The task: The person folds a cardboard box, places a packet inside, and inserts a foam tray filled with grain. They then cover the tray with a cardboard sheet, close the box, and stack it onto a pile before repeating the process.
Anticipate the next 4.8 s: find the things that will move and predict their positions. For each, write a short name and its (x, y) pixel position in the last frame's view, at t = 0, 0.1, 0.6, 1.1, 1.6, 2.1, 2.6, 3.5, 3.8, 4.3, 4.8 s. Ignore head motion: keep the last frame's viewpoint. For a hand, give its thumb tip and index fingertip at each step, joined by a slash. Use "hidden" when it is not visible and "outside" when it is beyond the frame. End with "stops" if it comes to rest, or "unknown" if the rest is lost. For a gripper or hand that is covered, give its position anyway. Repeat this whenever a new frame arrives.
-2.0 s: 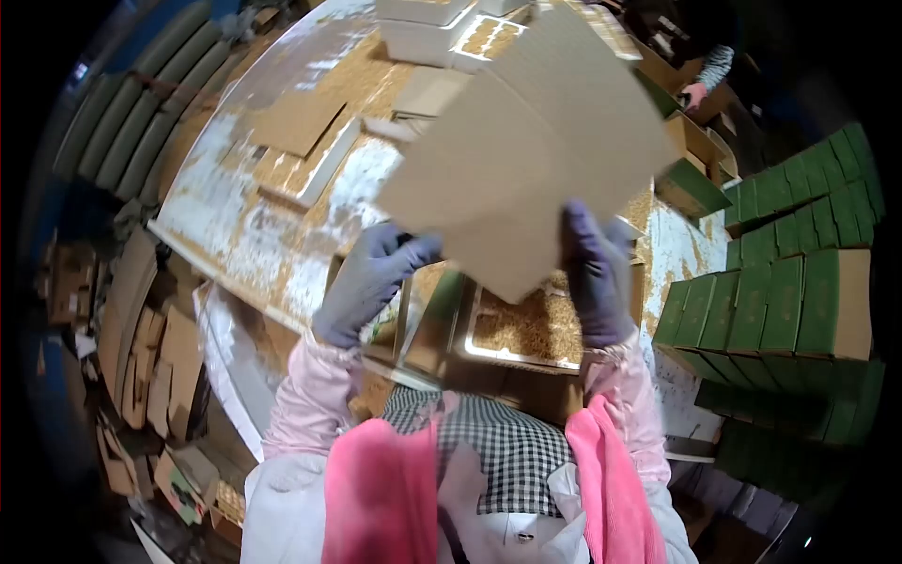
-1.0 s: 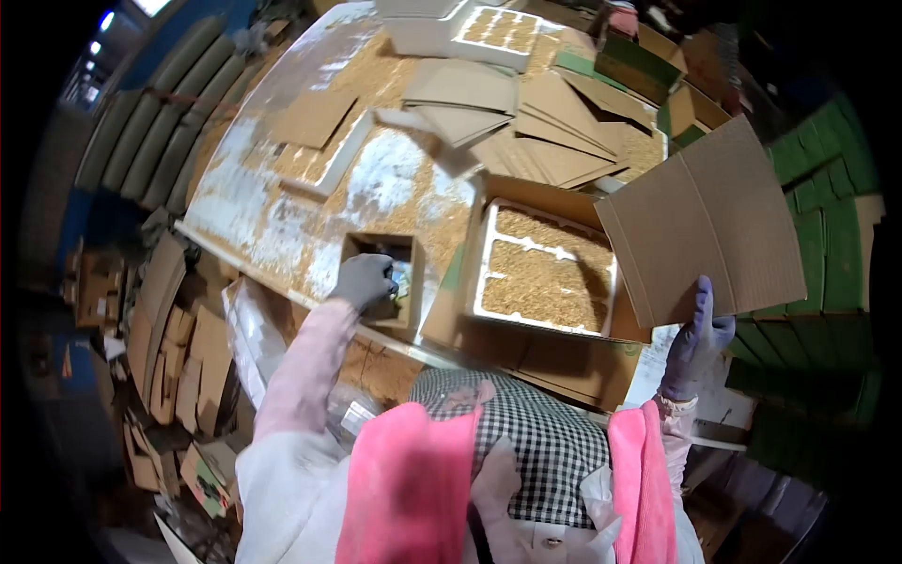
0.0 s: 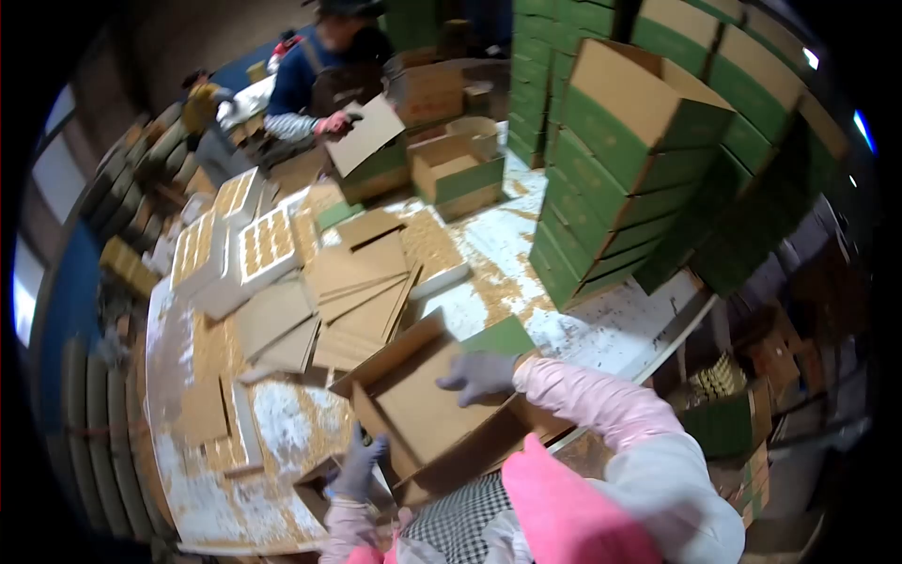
green and brown cardboard box: (430, 406) (425, 404) (414, 237) (659, 68) (641, 70) stops
green and brown cardboard box: (507, 352) (507, 352) (507, 352) (507, 352) (507, 352) (452, 397) (475, 402) (444, 375) (412, 423) (418, 432) (442, 403)
brown cardboard sheet: (434, 402) (441, 394) (405, 275) hidden hidden hidden hidden hidden hidden hidden hidden
white foam tray of grain: (430, 251) (430, 251) (430, 251) (430, 251) (430, 251) (430, 251) (430, 251) (430, 251) (430, 251) (429, 245) (514, 310)
left hand: (382, 440)/(356, 418) (405, 428)/(372, 407) (324, 321)/(327, 298) (631, 46)/(605, 41) (470, 358)/(430, 325) (402, 494)/(368, 463) (449, 423)/(422, 370) (355, 446)/(355, 431) (355, 448)/(323, 433) (360, 442)/(326, 434) (360, 395)/(341, 385)
right hand: (462, 396)/(446, 366) (460, 383)/(456, 348) (620, 207)/(605, 202) (716, 124)/(705, 121) (657, 269)/(663, 244) (560, 412)/(560, 354) (465, 369)/(482, 301) (424, 448)/(407, 400) (416, 386)/(399, 378) (454, 249)/(470, 252) (579, 263)/(563, 268)

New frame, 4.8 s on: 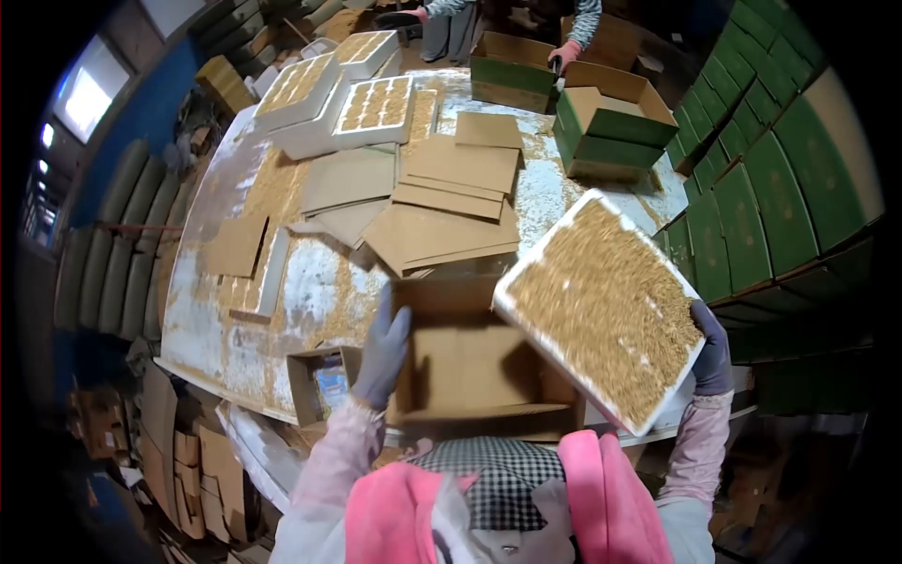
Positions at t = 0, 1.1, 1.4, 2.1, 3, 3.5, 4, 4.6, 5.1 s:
green and brown cardboard box: (479, 360) (494, 346) (499, 338) (493, 332) (479, 360) (470, 352) hidden hidden hidden
brown cardboard sheet: hidden (440, 230) (440, 230) (430, 227) (477, 368) (482, 356) hidden hidden hidden
white foam tray of grain: (603, 310) (489, 351) (483, 347) (484, 346) hidden hidden hidden hidden hidden
tall stack of green boxes: (768, 226) (768, 226) (768, 226) (768, 226) (768, 226) (768, 226) (768, 226) (799, 201) (760, 163)
left hand: (402, 312)/(387, 288) (330, 361)/(332, 359) (356, 399)/(335, 391) (331, 394)/(325, 390) (435, 386)/(439, 355) (437, 365)/(421, 330) outside unknown
right hand: (690, 309)/(671, 301) (525, 309)/(517, 293) (524, 308)/(521, 299) (499, 238)/(482, 209) (518, 402)/(517, 378) (518, 361)/(554, 327) unknown

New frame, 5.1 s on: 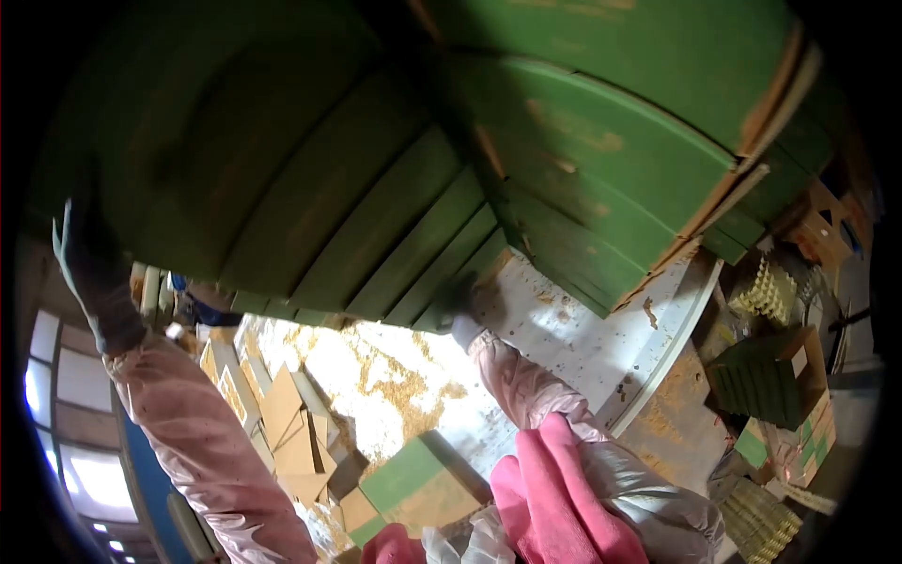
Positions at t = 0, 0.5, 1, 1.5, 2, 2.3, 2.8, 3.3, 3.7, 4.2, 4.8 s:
green and brown cardboard box: (411, 493) (411, 493) (388, 529) (336, 554) (350, 561) (356, 551) (337, 550) (372, 532) (365, 539) (364, 527) (364, 527)
white foam tray of grain: (292, 540) (292, 540) (292, 540) (292, 540) (292, 540) (292, 540) (292, 540) (297, 538) (300, 558) (354, 510) (359, 534)
tall stack of green boxes: (310, 197) (327, 263) stops
left hand: (118, 200)/(100, 168) (376, 508)/(346, 488) outside outside/(274, 554) outside outside/(316, 562) outside/(293, 550) (288, 554)/(298, 559) outside (288, 563)/(300, 552) (326, 559)/(305, 550)
right hand: (439, 309)/(449, 302) (490, 490)/(484, 450) (469, 545)/(451, 507) (290, 534)/(293, 508) (345, 551)/(339, 525) (372, 541)/(352, 526) outside (352, 517)/(360, 510) (343, 519)/(342, 508) (358, 512)/(346, 499) (300, 500)/(281, 472)

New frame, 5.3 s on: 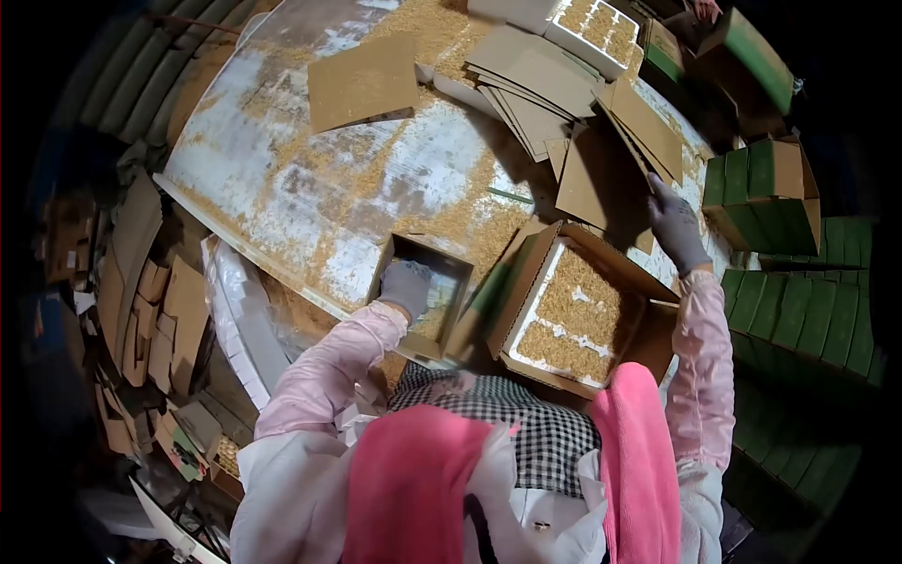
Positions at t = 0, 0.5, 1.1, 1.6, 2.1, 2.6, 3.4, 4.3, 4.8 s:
green and brown cardboard box: (581, 313) (581, 313) (567, 314) (576, 309) (695, 328) (713, 375) stops
green and brown cardboard box: (490, 296) (490, 296) (490, 296) (490, 296) (490, 296) (582, 336) (636, 348) (636, 364) (651, 337)
brown cardboard sheet: (630, 141) (741, 254) (600, 333) (606, 336) (703, 344) (718, 389) stops
left hand: (423, 308)/(413, 285) (484, 320)/(470, 311) (527, 322)/(536, 313) (552, 314)/(544, 276) (696, 343)/(689, 332) (660, 369)/(675, 336) (557, 381)/(541, 333) (631, 366)/(638, 329) (576, 337)/(576, 292)
right hand: (652, 201)/(652, 177) (724, 341)/(736, 315) (622, 393)/(624, 374) (623, 352)/(648, 336) (705, 376)/(708, 380) (595, 432)/(633, 402) (723, 440)/(748, 421) (707, 421)/(736, 405) (702, 429)/(721, 386)

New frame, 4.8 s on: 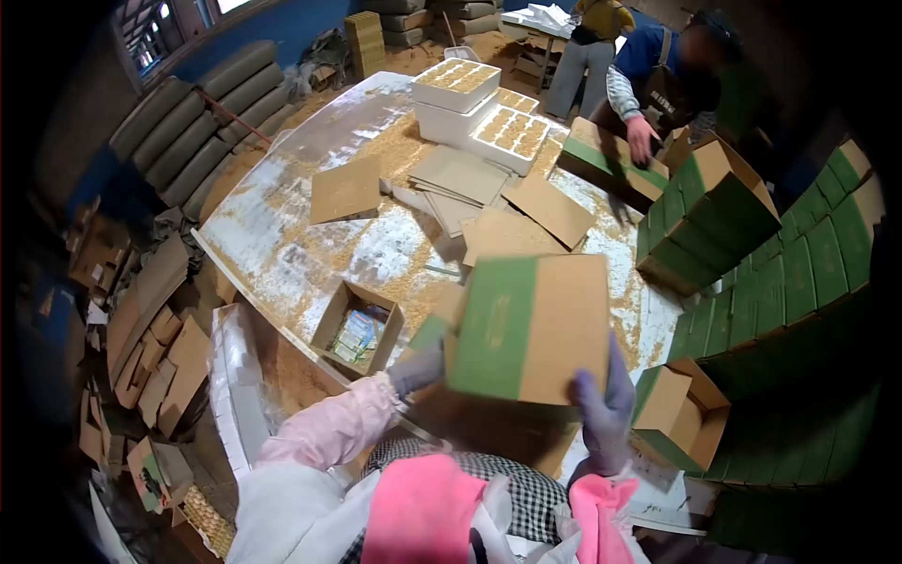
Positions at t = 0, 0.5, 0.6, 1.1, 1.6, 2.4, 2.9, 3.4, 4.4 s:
green and brown cardboard box: (528, 331) (502, 343) (499, 341) (504, 322) (495, 321) (479, 343) stops
brown cardboard sheet: (507, 237) (507, 237) (507, 237) (507, 237) (507, 237) (507, 237) (525, 265) (566, 258) (512, 290)
white foam tray of grain: (406, 172) (406, 172) (406, 172) (403, 167) (347, 216) (511, 334) (485, 353) stops
pile of grey cardboard sheets: (458, 186) (458, 186) (458, 186) (458, 186) (427, 195) (438, 216) stops
left hand: (457, 335)/(458, 305) (409, 235)/(412, 230) (399, 202)/(402, 207) (419, 188)/(415, 201) (315, 219)/(319, 214) (462, 306)/(478, 314) (449, 330)/(447, 298) (364, 352)/(354, 335) (425, 334)/(417, 326)
right hand: (570, 376)/(585, 335) (585, 380)/(594, 379) (581, 380)/(588, 379) (578, 372)/(587, 371) (577, 362)/(584, 349) (578, 364)/(580, 350) (559, 289)/(571, 292) (630, 308)/(633, 302) (573, 370)/(598, 353)

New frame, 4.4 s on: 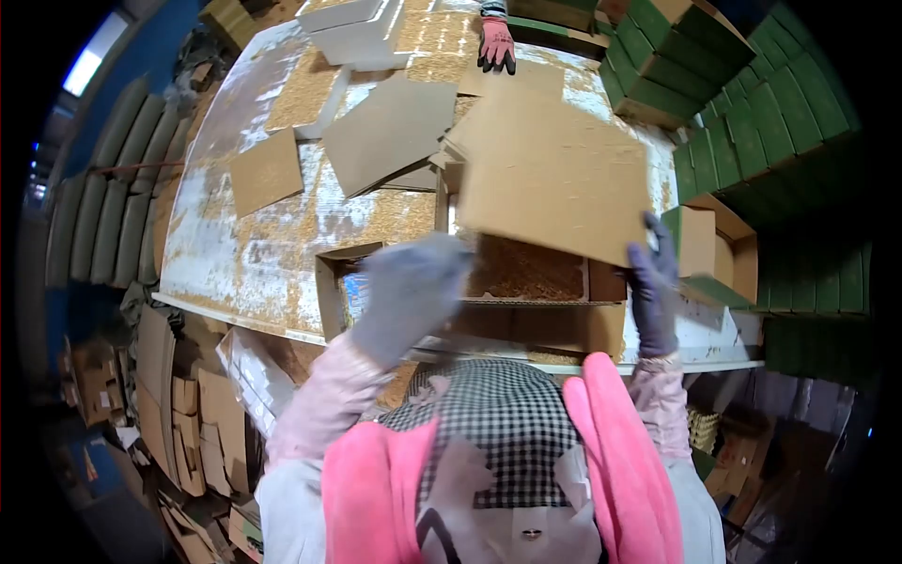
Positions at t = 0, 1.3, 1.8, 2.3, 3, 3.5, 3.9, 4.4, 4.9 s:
green and brown cardboard box: (528, 275) (606, 243) (727, 248) (743, 250) (734, 245) stops
green and brown cardboard box: (536, 331) (536, 331) (536, 331) (536, 331) (594, 253) (584, 234) (576, 253) (547, 261) (494, 265)
brown cardboard sheet: (552, 176) (642, 253) (742, 254) (765, 257) (754, 256) stops
left hand: (455, 269)/(438, 263) (533, 226)/(539, 233) (722, 241)/(695, 206) (707, 248)/(690, 210) (471, 322)/(437, 254) (496, 221)/(465, 184) (559, 240)/(571, 179) (542, 282)/(540, 221) (409, 271)/(386, 232)
right hand: (634, 244)/(646, 216) (671, 243)/(665, 224) (743, 309)/(736, 300) (724, 320)/(729, 319) (687, 299)/(707, 261) (658, 198)/(653, 170) (601, 235)/(630, 197) (631, 254)/(623, 234) (443, 336)/(435, 298)

